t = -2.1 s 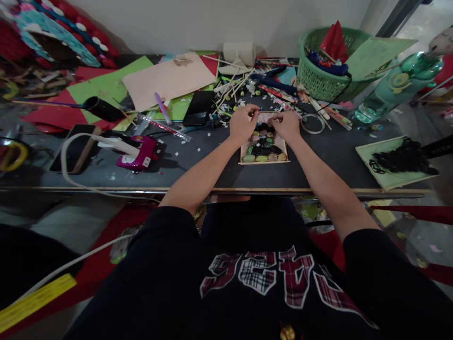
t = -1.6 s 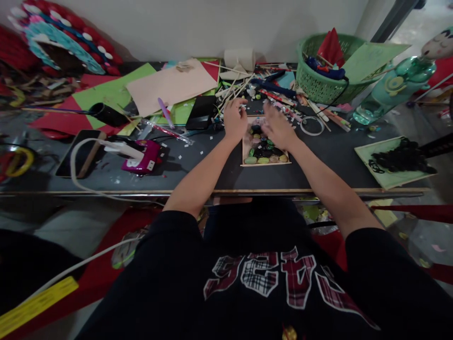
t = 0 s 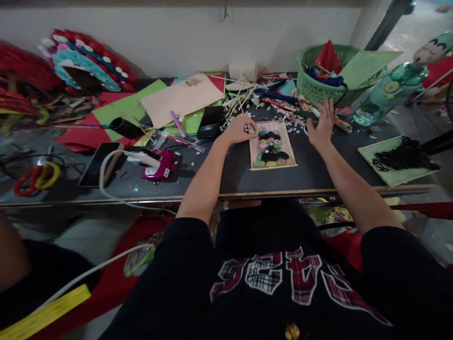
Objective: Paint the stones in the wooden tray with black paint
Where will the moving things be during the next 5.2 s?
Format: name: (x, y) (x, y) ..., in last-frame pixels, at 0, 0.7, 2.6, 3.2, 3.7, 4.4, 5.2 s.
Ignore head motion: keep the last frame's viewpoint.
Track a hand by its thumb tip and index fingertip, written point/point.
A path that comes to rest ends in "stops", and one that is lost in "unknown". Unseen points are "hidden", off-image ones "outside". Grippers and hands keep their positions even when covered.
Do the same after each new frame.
small black paint cup: (126, 127) (126, 127) (148, 72) (259, 128) (252, 132) (254, 128) (253, 128)
blue paintbrush: (89, 126) (89, 126) (120, 71) (240, 126) (251, 121) (279, 84) (269, 97)
left hand: (257, 137)/(255, 133) (217, 112)/(220, 110) (170, 82)/(144, 61) (268, 139)/(250, 112) (265, 140)/(252, 123) (264, 137)/(248, 120) (264, 136)/(247, 121)
right hand: (310, 116)/(311, 106) (307, 125)/(309, 111) (303, 133)/(304, 119) (251, 138)/(253, 122) (252, 124)/(254, 121) (269, 84)/(267, 104) (257, 110)/(262, 113)

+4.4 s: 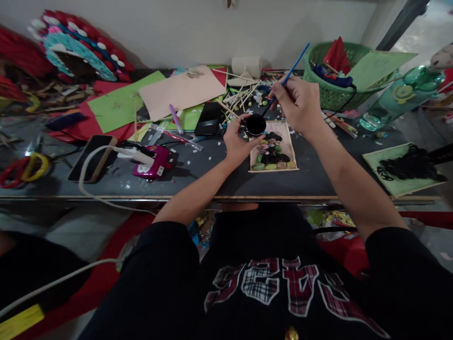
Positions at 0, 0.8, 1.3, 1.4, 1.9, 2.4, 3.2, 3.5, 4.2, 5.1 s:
small black paint cup: (255, 127) (254, 126) (257, 128) (257, 128) (258, 128) (256, 128) (253, 123) (253, 124) (252, 124) (261, 106)
blue paintbrush: (286, 79) (273, 94) (270, 104) (270, 103) (271, 87) (288, 84) (283, 77) (267, 90) (294, 93) (306, 122)
left hand: (266, 136)/(249, 117) (266, 135)/(248, 118) (265, 136)/(250, 120) (266, 137)/(251, 120) (266, 137)/(251, 120) (266, 135)/(250, 118) (263, 131)/(246, 115) (262, 133)/(247, 117) (263, 135)/(245, 118) (228, 97)/(210, 92)
right hand: (274, 79)/(271, 101) (260, 107)/(265, 110) (259, 109)/(265, 110) (259, 112)/(267, 112) (261, 92)/(263, 95) (275, 78)/(279, 96) (270, 73)/(267, 84) (251, 98)/(257, 103) (316, 69)/(296, 92) (313, 110)/(300, 121)

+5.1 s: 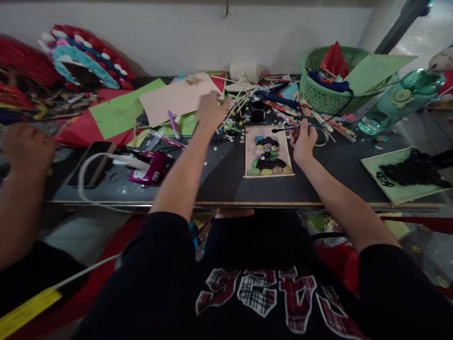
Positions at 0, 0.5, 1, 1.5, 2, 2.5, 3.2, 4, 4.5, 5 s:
blue paintbrush: (301, 126) (298, 128) (296, 128) (296, 127) (296, 125) (288, 125) (287, 124) (290, 123) (290, 123) (279, 122)
left hand: (224, 101)/(206, 96) (220, 120)/(202, 115) (220, 122)/(200, 118) (218, 120)/(201, 120) (215, 106)/(206, 100) (248, 136)/(251, 132) (250, 132)/(252, 132) (247, 130)/(251, 128) stops
right hand: (308, 113)/(296, 124) (302, 115)/(294, 127) (299, 114)/(295, 128) (300, 114)/(294, 128) (300, 112)/(294, 126) (283, 113)/(291, 125) (281, 113)/(288, 125) (287, 113)/(287, 124) (289, 112)/(288, 125) (276, 114)/(279, 125)

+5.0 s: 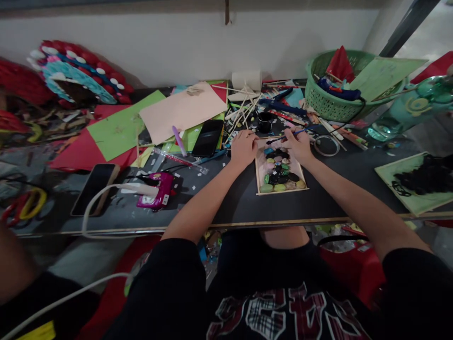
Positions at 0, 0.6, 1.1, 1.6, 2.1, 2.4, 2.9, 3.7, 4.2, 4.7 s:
right hand: (287, 129)/(288, 137) (279, 135)/(283, 144) (279, 136)/(282, 144) (276, 135)/(282, 143) (277, 135)/(281, 143) (279, 134)/(282, 142) (281, 135)/(281, 141) (282, 133)/(282, 140) stops

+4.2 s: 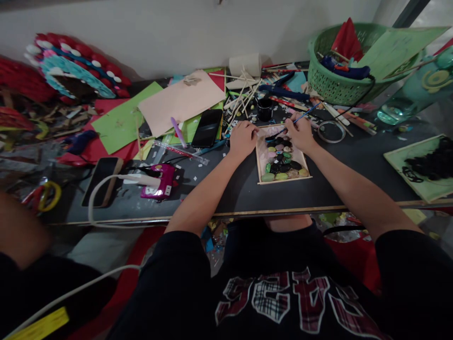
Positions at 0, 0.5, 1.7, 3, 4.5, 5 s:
blue paintbrush: (294, 123) (295, 122) (299, 119) (291, 122) (293, 122) (300, 115)
right hand: (286, 118)/(287, 128) (287, 118)/(288, 127) (293, 113)/(289, 120) (276, 121)/(281, 130) (279, 121)/(284, 128) (289, 114)/(287, 120)

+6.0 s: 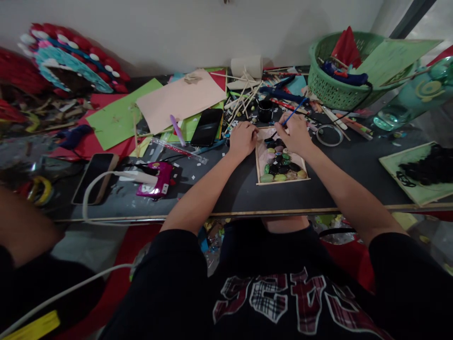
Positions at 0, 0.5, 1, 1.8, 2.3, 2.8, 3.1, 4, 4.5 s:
blue paintbrush: (288, 118) (286, 125) (291, 125) (293, 123) (293, 123) (288, 122) stops
right hand: (269, 125)/(272, 129) (270, 131)/(273, 135) (274, 132)/(275, 135) (277, 129)/(278, 133) (278, 125)/(280, 131) (275, 123)/(278, 131) (278, 123)/(279, 131) (273, 132)/(275, 137) (274, 130)/(275, 136)

